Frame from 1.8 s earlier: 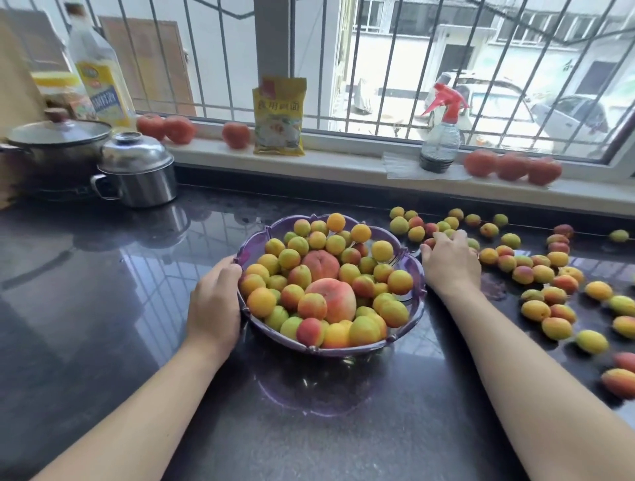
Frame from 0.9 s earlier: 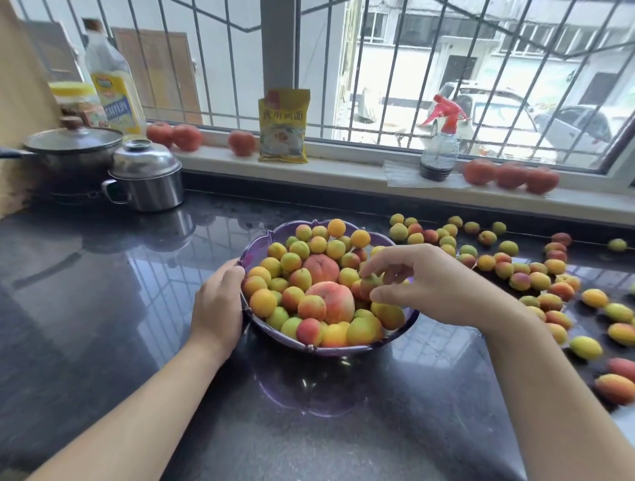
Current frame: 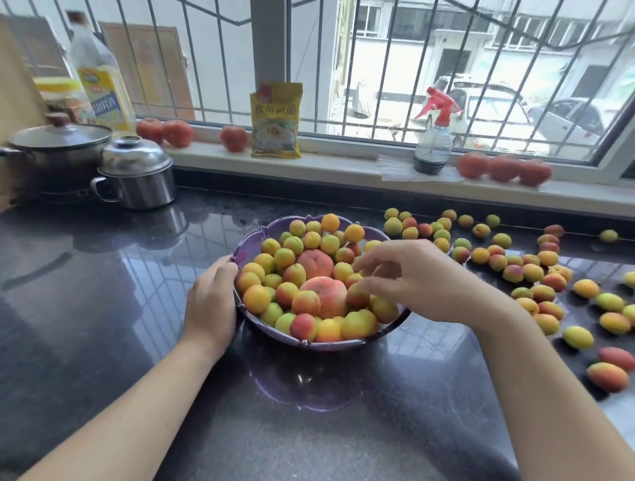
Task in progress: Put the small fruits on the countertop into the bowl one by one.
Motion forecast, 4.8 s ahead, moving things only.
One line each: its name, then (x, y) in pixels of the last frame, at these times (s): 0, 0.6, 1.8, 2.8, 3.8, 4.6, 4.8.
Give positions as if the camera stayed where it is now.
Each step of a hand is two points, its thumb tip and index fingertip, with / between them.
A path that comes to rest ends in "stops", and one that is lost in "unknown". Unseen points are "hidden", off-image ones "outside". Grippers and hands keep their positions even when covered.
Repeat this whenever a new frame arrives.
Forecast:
yellow apricot: (442, 245) (441, 245) (337, 298) (342, 308) stops
green apricot with red blush: (460, 255) (460, 255) (460, 255) hidden (464, 254) (367, 248) (364, 258)
right hand: (360, 280)/(353, 269) (434, 244)/(451, 247) (339, 299)/(333, 289) (419, 226)/(412, 227) (445, 252)/(455, 252) (363, 249)/(362, 235) (361, 259)/(356, 240)

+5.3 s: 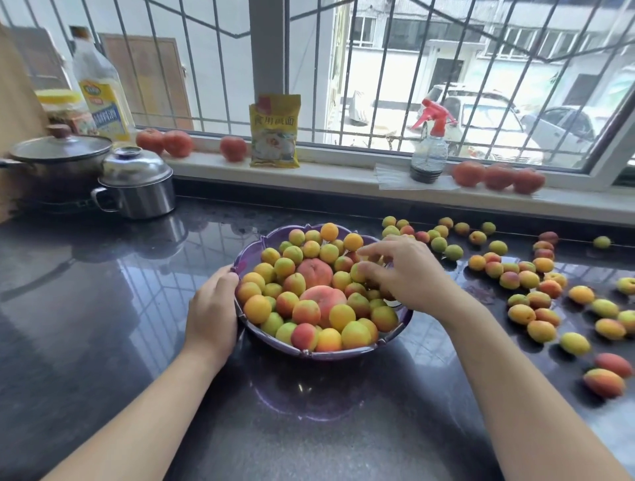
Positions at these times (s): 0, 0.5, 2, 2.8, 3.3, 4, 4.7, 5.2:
dark green apricot: (453, 252) (451, 251) (377, 282) (374, 289) stops
light green apricot: (439, 245) (439, 245) (439, 245) (439, 245) (436, 242) (340, 247) (328, 274) (330, 275)
right hand: (361, 258)/(356, 249) (449, 261)/(465, 235) (370, 282)/(370, 271) (443, 253)/(434, 247) (432, 244)/(447, 236) (336, 250)/(328, 237) (325, 275)/(321, 265) (424, 225)/(418, 218)

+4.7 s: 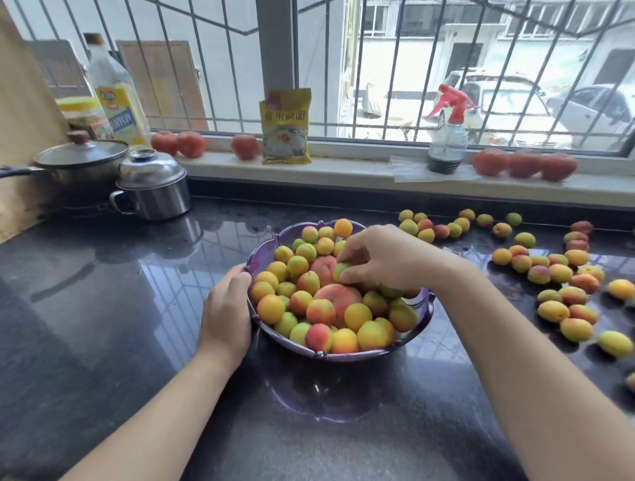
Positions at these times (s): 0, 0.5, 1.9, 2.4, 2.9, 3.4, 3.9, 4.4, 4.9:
yellow-orange apricot: (426, 235) (426, 235) (344, 233) (334, 253) stops
yellow-green apricot: (408, 227) (408, 227) (408, 227) (408, 227) (408, 227) (408, 227) (407, 229) (393, 180) (319, 259)
right hand: (339, 273)/(335, 263) (443, 218)/(436, 211) (348, 239)/(332, 221) (332, 249)/(324, 236) (338, 241)/(327, 236) (436, 242)/(433, 233) (408, 238)/(408, 221) (396, 190)/(392, 166) (314, 267)/(300, 247)

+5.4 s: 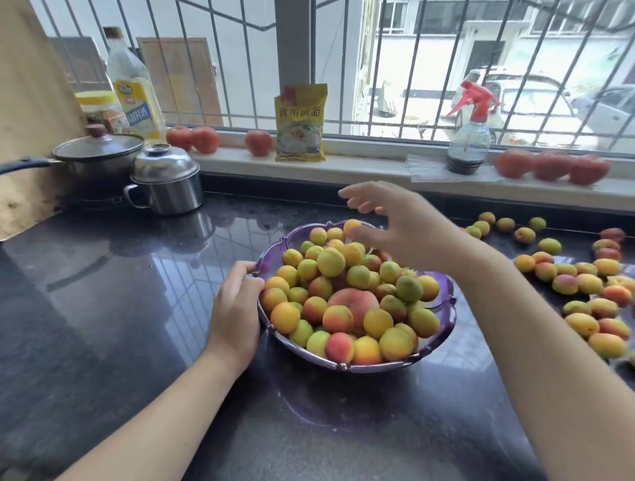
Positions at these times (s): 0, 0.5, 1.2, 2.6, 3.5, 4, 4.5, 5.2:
red-orange apricot: (443, 229) (443, 229) (442, 229) (332, 288) stops
small red and yellow apricot: (459, 234) (459, 234) (459, 234) (459, 234) (459, 234) (458, 233) (445, 196) (357, 284)
right hand: (349, 229)/(340, 193) (455, 240)/(463, 225) (443, 233)/(443, 224) (325, 278)/(329, 272) (462, 233)/(471, 224) (456, 232)/(463, 234) (434, 203)/(428, 190) (351, 280)/(351, 279)

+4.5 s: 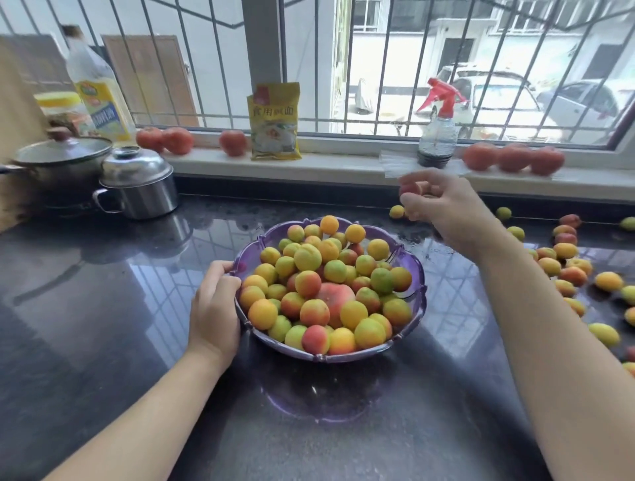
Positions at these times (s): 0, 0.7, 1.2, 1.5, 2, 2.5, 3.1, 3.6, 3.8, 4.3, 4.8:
small red and yellow apricot: (410, 189) (331, 278) stops
small yellowish apricot: (411, 214) (411, 214) (411, 214) (411, 214) (411, 211) (416, 228) (360, 245) (356, 266) (355, 269) (360, 276) (360, 276)
right hand: (403, 197)/(397, 184) (327, 274)/(327, 274) (407, 192)/(399, 188) (421, 235)/(415, 222) (410, 220)/(411, 212) (406, 230)/(407, 224) (357, 256)/(343, 241) (346, 270)/(350, 265) (344, 272)/(351, 266) (429, 233)/(422, 229) (393, 216)/(390, 200)

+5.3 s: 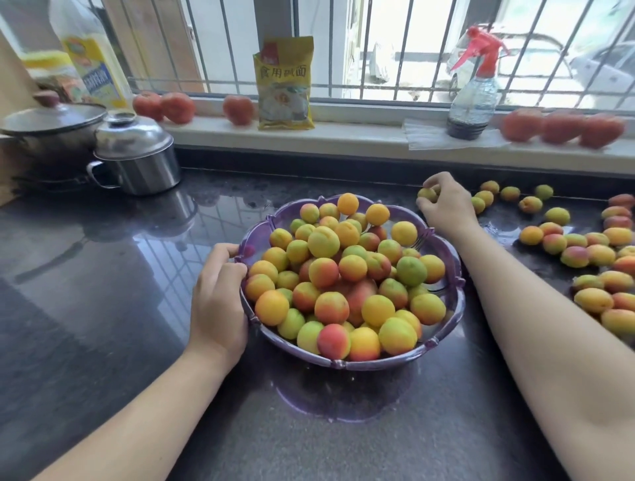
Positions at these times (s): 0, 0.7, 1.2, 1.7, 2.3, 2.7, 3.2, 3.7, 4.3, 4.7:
golden yellow apricot: (428, 195) (371, 270) (371, 287) (486, 301) stops
large red-orange apricot: outside outside outside outside outside outside (499, 229) (455, 248) (479, 249) (479, 249)
left hand: (239, 267)/(255, 264) (236, 269)/(261, 257) (245, 285)/(246, 244) (274, 288)/(275, 253) (353, 293)/(363, 266) (354, 291)/(371, 267) (357, 287)/(371, 262) stops
right hand: (421, 199)/(426, 187) (362, 278)/(360, 257) (361, 288)/(367, 267) (563, 326)/(554, 308) outside outside (501, 227)/(498, 210) (442, 247)/(443, 228) outside outside

